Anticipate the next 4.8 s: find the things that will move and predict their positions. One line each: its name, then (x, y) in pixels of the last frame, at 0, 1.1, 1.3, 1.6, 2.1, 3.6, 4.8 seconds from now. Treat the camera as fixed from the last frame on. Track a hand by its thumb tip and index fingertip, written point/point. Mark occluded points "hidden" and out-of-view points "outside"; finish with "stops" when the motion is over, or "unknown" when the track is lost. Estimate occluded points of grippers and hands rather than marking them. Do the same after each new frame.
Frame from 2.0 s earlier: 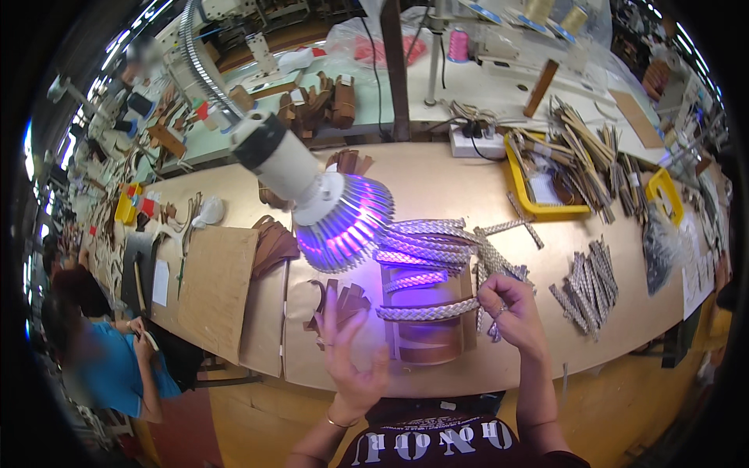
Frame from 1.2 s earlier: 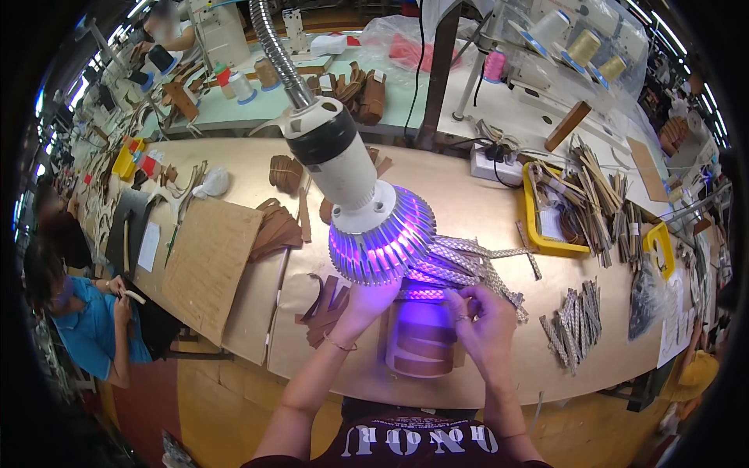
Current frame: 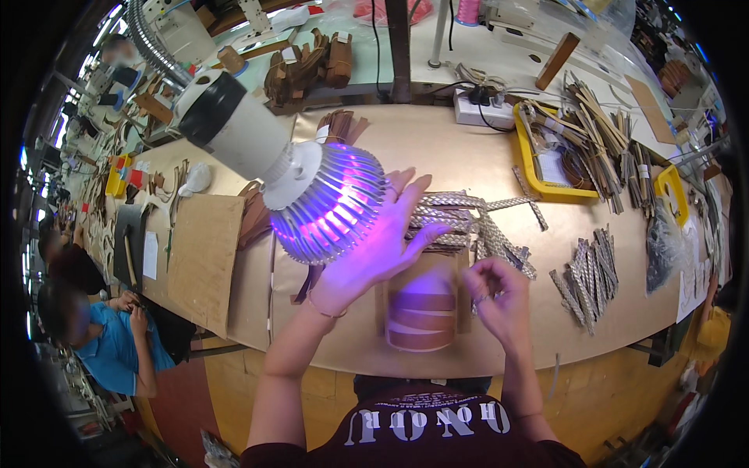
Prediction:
silver braided strip: (565, 298) (560, 287) (553, 297) (544, 312) (564, 318) (556, 303) (454, 269)
left hand: (441, 221)/(424, 182) (408, 329)/(406, 307) (428, 339)/(433, 326) (453, 364)/(464, 359) (532, 353)/(548, 311) (437, 382)/(459, 351) (416, 301)/(428, 287)
right hand: (461, 274)/(472, 276) (552, 296)/(562, 291) (549, 302)/(558, 298) (541, 312)/(547, 309) (566, 312)/(564, 311) (560, 290)/(538, 262) (481, 258)/(546, 230)

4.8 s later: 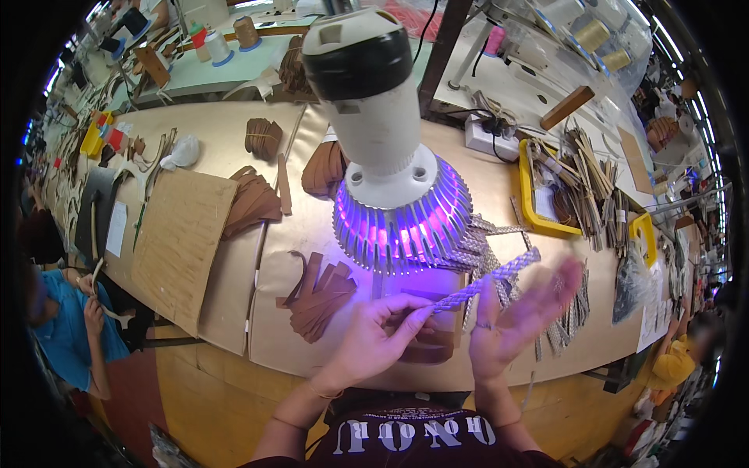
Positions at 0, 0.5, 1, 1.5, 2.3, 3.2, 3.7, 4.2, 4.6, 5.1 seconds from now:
silver braided strip: (477, 287) (453, 301) (431, 307) (423, 304) (423, 302) (421, 301) (422, 300) (430, 301) stops
left hand: (426, 315)/(436, 302) (394, 300)/(389, 283) (412, 310)/(410, 300) (402, 307)/(387, 277) (400, 308)/(390, 281) (383, 301)/(376, 279) (411, 327)/(412, 309) (408, 323)/(412, 303) (403, 322)/(408, 304) (403, 321)/(404, 304)
right hand: (502, 278)/(570, 260) (460, 304)/(463, 305) (441, 305)/(442, 289) (431, 303)/(447, 289) (431, 299)/(452, 289) (423, 297)/(447, 283) (421, 295)/(443, 279) (420, 299)/(440, 281) (456, 303)/(471, 309) (451, 304)/(464, 309)

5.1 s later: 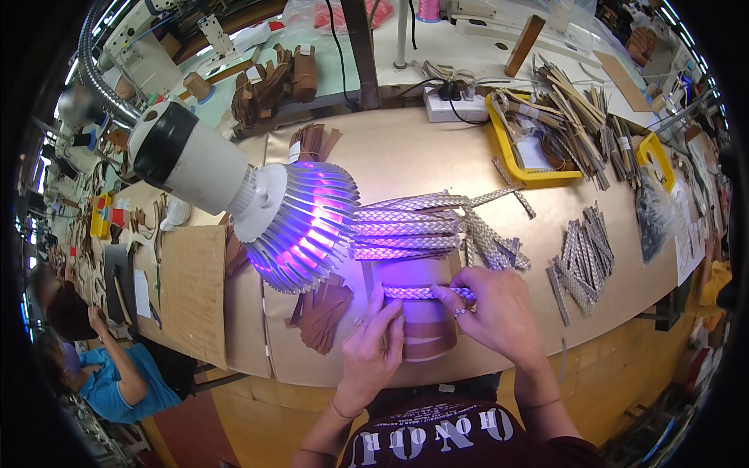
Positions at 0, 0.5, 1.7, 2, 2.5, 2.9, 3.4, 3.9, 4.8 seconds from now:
silver braided strip: (424, 292) (412, 293) (419, 287) (421, 290) (420, 293) (420, 295) (409, 301) (400, 218) (405, 222)
brown leather strip: (424, 297) (411, 297) (418, 292) (419, 295) (417, 298) (417, 302) (404, 306) hidden hidden
brown leather strip: (426, 330) (426, 330) (426, 330) (426, 330) (426, 330) (426, 330) (426, 330) (426, 330) (398, 288)
left hand: (399, 318)/(395, 301) (392, 320)/(385, 301) (408, 332)/(401, 298) (417, 337)/(405, 298) (416, 340)/(405, 303) (425, 345)/(407, 298) (406, 344)/(382, 311) (362, 306)/(360, 285) (352, 289)/(341, 279)
right hand: (440, 291)/(460, 292) (425, 291)/(435, 289) (440, 284)/(450, 284) (435, 287)/(439, 286) (437, 291)/(440, 291) (435, 295)/(440, 295) (443, 295)/(445, 292) (447, 216)/(456, 227) (428, 281)/(440, 269)

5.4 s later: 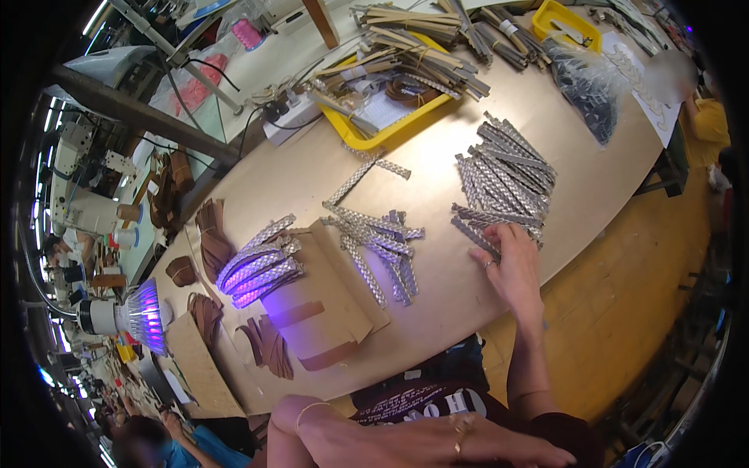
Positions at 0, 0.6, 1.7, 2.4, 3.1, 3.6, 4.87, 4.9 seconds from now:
silver braided strip: (476, 238) (460, 243) (437, 282) (422, 310) (416, 310) (400, 379) hidden hidden
left hand: outside outside (420, 327)/(422, 315) (404, 345)/(396, 343) (402, 347)/(392, 340) (384, 378)/(381, 375) (311, 324)/(306, 317) (318, 325)/(310, 317)
right hand: (477, 249)/(489, 238) (462, 258)/(460, 235) (472, 238)/(469, 218) (453, 288)/(450, 273) (453, 297)/(451, 278) (409, 340)/(419, 323) (305, 322)/(309, 313) (305, 324)/(310, 315)

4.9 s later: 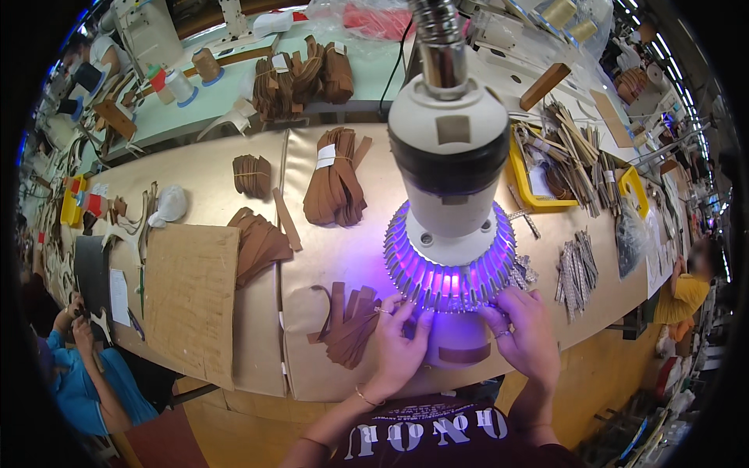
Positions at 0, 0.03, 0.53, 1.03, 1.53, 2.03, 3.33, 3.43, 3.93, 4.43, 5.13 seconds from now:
silver braided strip: hidden hidden (439, 309) (440, 312) (438, 308) (441, 304) (453, 298) stops
left hand: (431, 313)/(419, 304) (433, 315)/(420, 305) (423, 317)/(415, 294) (414, 313)/(411, 299) (416, 314)/(406, 295) (406, 306)/(400, 290) (431, 325)/(434, 307) stops
right hand: (481, 308)/(483, 301) (479, 311)/(481, 304) (452, 313)/(457, 305) (448, 307)/(456, 303) (447, 308)/(455, 303) (443, 305)/(444, 293) (468, 296)/(486, 296) (468, 296)/(488, 296) (471, 295)/(492, 299) (472, 294)/(486, 298) (466, 292)/(479, 297)

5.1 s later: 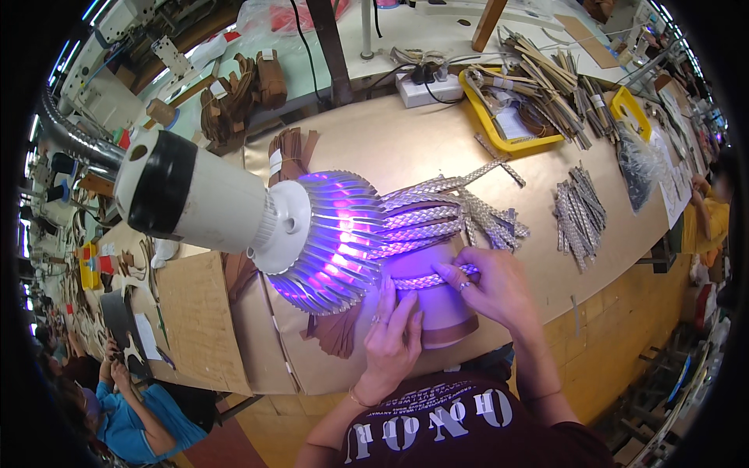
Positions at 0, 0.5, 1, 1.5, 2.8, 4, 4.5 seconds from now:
silver braided strip: (429, 280) (418, 281) (431, 279) (434, 280) (430, 284) (418, 254) (418, 254)
brown leather strip: (451, 332) (451, 332) (451, 332) (451, 332) (451, 332) (439, 331) (422, 291)
left hand: (415, 312)/(409, 291) (420, 318)/(414, 296) (430, 319)/(425, 291) (437, 322)/(425, 291) (445, 335)/(426, 294) (415, 333)/(406, 322) (386, 303)/(375, 293)
right hand: (438, 270)/(460, 271) (429, 273)/(446, 273) (455, 271)/(467, 277) (454, 269)/(467, 273) (449, 274)/(459, 276) (457, 340)/(468, 320) (468, 272)/(478, 255)

